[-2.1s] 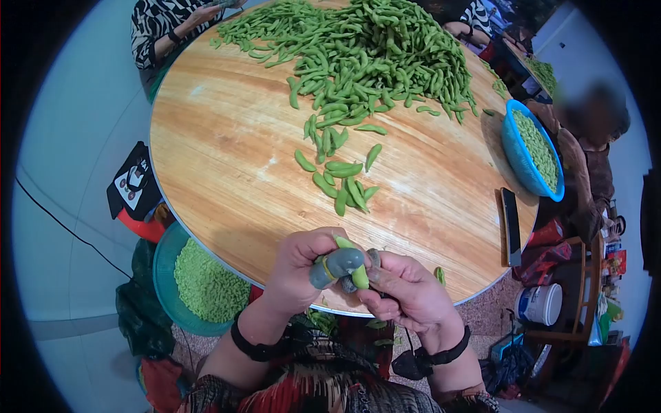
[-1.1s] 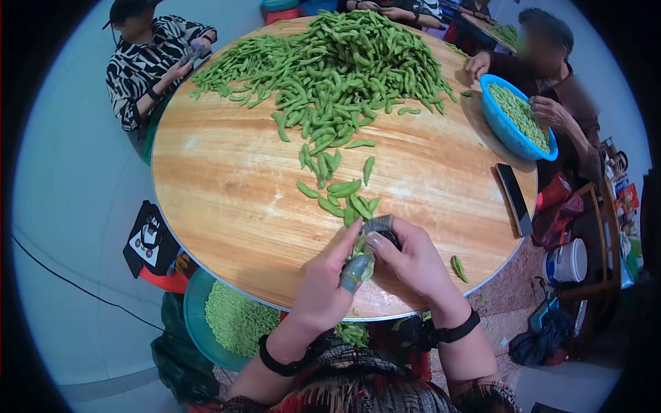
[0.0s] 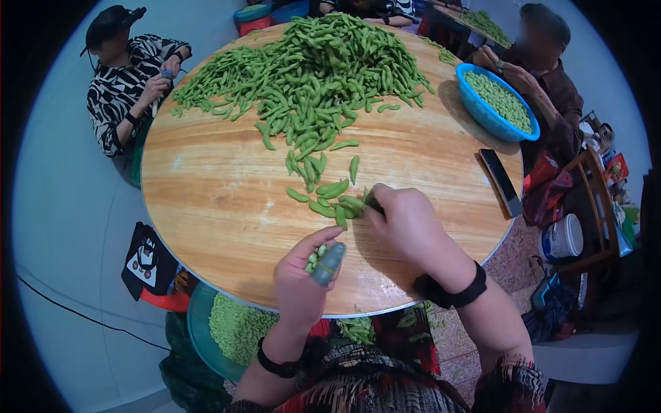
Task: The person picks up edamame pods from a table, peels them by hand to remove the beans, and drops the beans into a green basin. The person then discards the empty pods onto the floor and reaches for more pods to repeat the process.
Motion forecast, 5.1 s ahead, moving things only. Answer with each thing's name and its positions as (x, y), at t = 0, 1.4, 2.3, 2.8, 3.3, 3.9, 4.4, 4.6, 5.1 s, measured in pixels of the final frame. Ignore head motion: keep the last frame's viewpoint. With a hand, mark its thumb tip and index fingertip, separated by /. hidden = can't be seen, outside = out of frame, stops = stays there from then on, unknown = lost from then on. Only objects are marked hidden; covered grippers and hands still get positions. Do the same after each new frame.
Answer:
green edamame pod: (354, 203) (348, 246) (368, 279) hidden hidden hidden hidden hidden hidden
small green edamame pod: hidden (346, 235) (346, 235) (343, 237) (329, 278) (350, 289) (336, 269) hidden hidden
green edamame pod: hidden (362, 203) (362, 203) (362, 203) (362, 203) (362, 203) (362, 203) (356, 215) (352, 270)
left hand: (329, 250)/(338, 236) (349, 254)/(349, 244) (359, 283)/(358, 273) (237, 316)/(241, 312) (328, 296)/(329, 272) (352, 292)/(349, 282) (333, 275)/(338, 252) (357, 294)/(371, 275) (341, 262)/(346, 252)
right hand: (371, 209)/(382, 207) (364, 245)/(368, 250) (365, 257)/(368, 261) (354, 250)/(366, 237) (341, 281)/(342, 283) (364, 281)/(365, 296) (351, 244)/(355, 249) (369, 225)/(371, 212) (369, 277)/(377, 295)

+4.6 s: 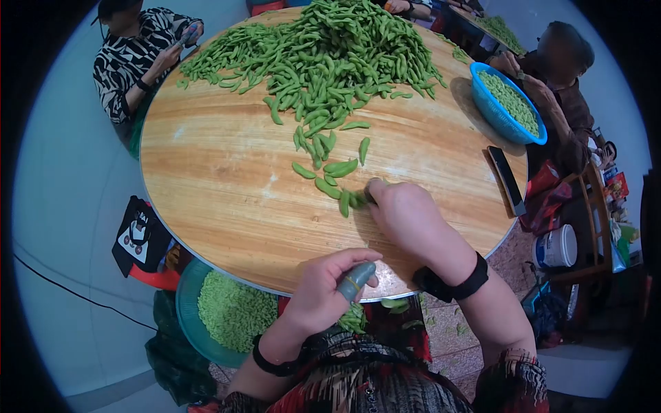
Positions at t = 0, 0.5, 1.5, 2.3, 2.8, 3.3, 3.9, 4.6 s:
green edamame pod: (364, 196) (360, 250) (326, 253) hidden hidden hidden hidden hidden
green edamame pod: (344, 204) (344, 204) (344, 204) (347, 259) (358, 270) (350, 254) (333, 254) hidden
green edamame pod: hidden (349, 208) (349, 208) (349, 208) (349, 208) (349, 208) (349, 208) (349, 250)
left hand: (362, 277)/(378, 258) (349, 240)/(355, 231) (323, 252)/(327, 233) (350, 270)/(350, 247) (346, 260)/(341, 249) (358, 264)/(354, 252) (311, 237)/(318, 213) (331, 249)/(337, 232)
right hand: (376, 207)/(380, 194) (380, 257)/(386, 278) (358, 247)/(363, 252) (369, 245)/(369, 257) (369, 269)/(368, 291) (368, 261)/(370, 274) (357, 249)/(364, 254) (361, 254)/(366, 273)

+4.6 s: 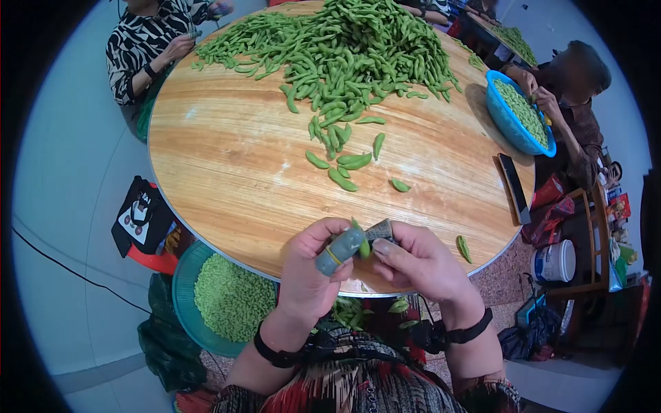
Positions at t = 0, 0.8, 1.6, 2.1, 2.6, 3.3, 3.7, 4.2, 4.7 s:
short green edamame pod: (399, 185) (399, 185) (374, 228) (366, 253) (357, 245) (362, 270) hidden hidden hidden
green edamame pod: (378, 145) (378, 145) (378, 145) (378, 145) (378, 145) (371, 171) (357, 253) (359, 257) (348, 200)
left hand: (344, 240)/(350, 223) (368, 245)/(366, 235) (360, 239)/(362, 219) (356, 245)/(360, 241) (366, 247)/(364, 235) (356, 253)/(371, 230) (338, 236)/(341, 232) (352, 240)/(345, 239) (350, 205)/(356, 197)
right hand: (374, 247)/(377, 266) (377, 244)/(378, 257) (383, 236)/(385, 235) (381, 262)/(380, 278) (374, 244)/(371, 252) (382, 181)/(383, 167) (377, 255)/(380, 279) (368, 249)/(366, 270) (369, 209)/(372, 214)

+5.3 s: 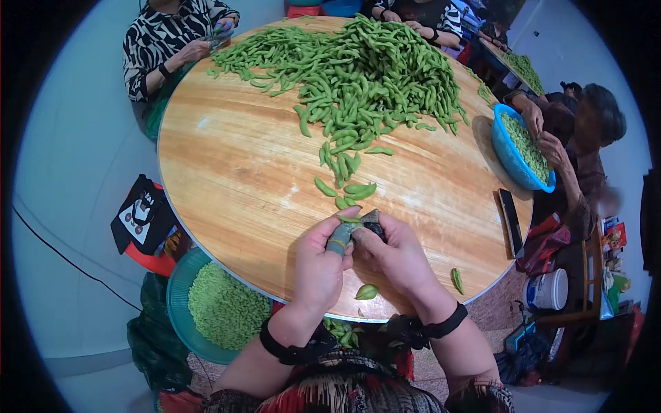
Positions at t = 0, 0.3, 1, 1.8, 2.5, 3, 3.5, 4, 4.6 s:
green edamame pod: (349, 219) (368, 313) hidden hidden hidden hidden hidden hidden hidden
green edamame pod: (362, 193) (362, 193) (364, 249) (344, 245) hidden hidden hidden hidden hidden
green edamame pod: hidden hidden (350, 212) (350, 212) (345, 248) (353, 251) (352, 265) (343, 229) hidden
green edamame pod: hidden hidden hidden hidden (347, 209) (347, 209) (347, 209) (347, 209) (364, 232)
left hand: (347, 232)/(355, 210) (322, 222)/(328, 203) (354, 247)/(360, 237) (356, 259)/(356, 241) (344, 259)/(340, 216) (347, 255)/(348, 244) (355, 276)/(358, 269) (321, 248)/(320, 225) (366, 299)/(384, 275)
right hand: (358, 233)/(357, 241) (373, 239)/(375, 224) (382, 261)/(386, 280) (365, 256)/(364, 272) (347, 228)/(345, 232) (375, 257)/(367, 274) (375, 274)/(373, 289) (353, 241)/(356, 246) (378, 244)/(384, 248)

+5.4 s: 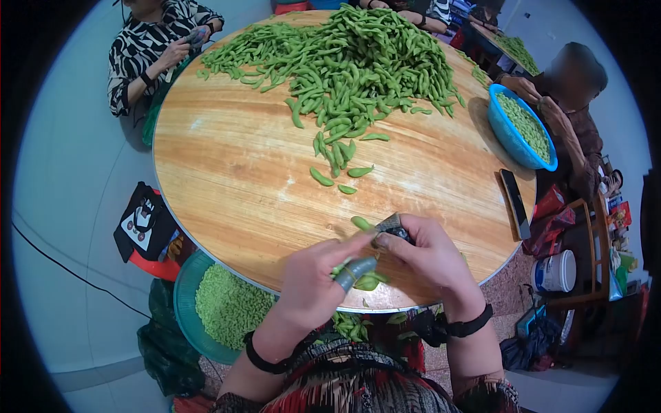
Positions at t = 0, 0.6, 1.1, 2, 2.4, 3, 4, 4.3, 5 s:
green edamame pod: (364, 224) (358, 245) (361, 250) (362, 241) (369, 235) (385, 260) hidden hidden hidden
small green edamame pod: (347, 189) (347, 189) (347, 189) (347, 189) (347, 189) (347, 189) (342, 237) (355, 262) (352, 253)
left hand: (361, 262)/(369, 235) (346, 232)/(350, 222) (346, 232)/(358, 237) (370, 250)/(365, 230) (368, 253)/(368, 218) (364, 263)/(373, 243) (320, 260)/(318, 236) (345, 261)/(348, 246) (349, 260)/(354, 238)
right hand: (380, 239)/(381, 247) (381, 251)/(373, 269) (375, 252)/(374, 267) (386, 247)/(380, 255) (389, 241)/(386, 244) (378, 228)/(369, 223) (351, 245)/(352, 240) (372, 267)/(373, 289) (367, 244)/(374, 264)

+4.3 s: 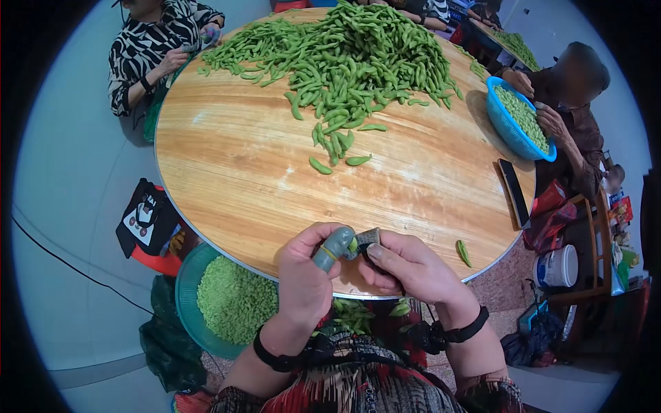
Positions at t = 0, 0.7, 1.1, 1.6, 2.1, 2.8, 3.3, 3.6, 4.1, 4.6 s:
green edamame pod: (320, 166) (320, 166) (313, 161) (352, 259) (360, 273) (355, 245) (349, 342) hidden hidden hidden
left hand: (343, 244)/(346, 229) (346, 243)/(351, 222) (381, 289)/(395, 256) (340, 262)/(340, 238) (353, 273)/(348, 253) (348, 239)/(357, 220) (219, 295)/(220, 289) (253, 299)/(248, 296) (249, 301)/(247, 299) (264, 305)/(269, 302)
right hand: (369, 249)/(371, 272) (363, 227)/(371, 247) (316, 162)/(325, 157) (354, 257)/(361, 259) (370, 265)/(371, 285) (368, 242)/(373, 246) (368, 338)/(377, 329) (353, 340)/(370, 331) (372, 288)/(361, 282) (397, 160)/(397, 151)

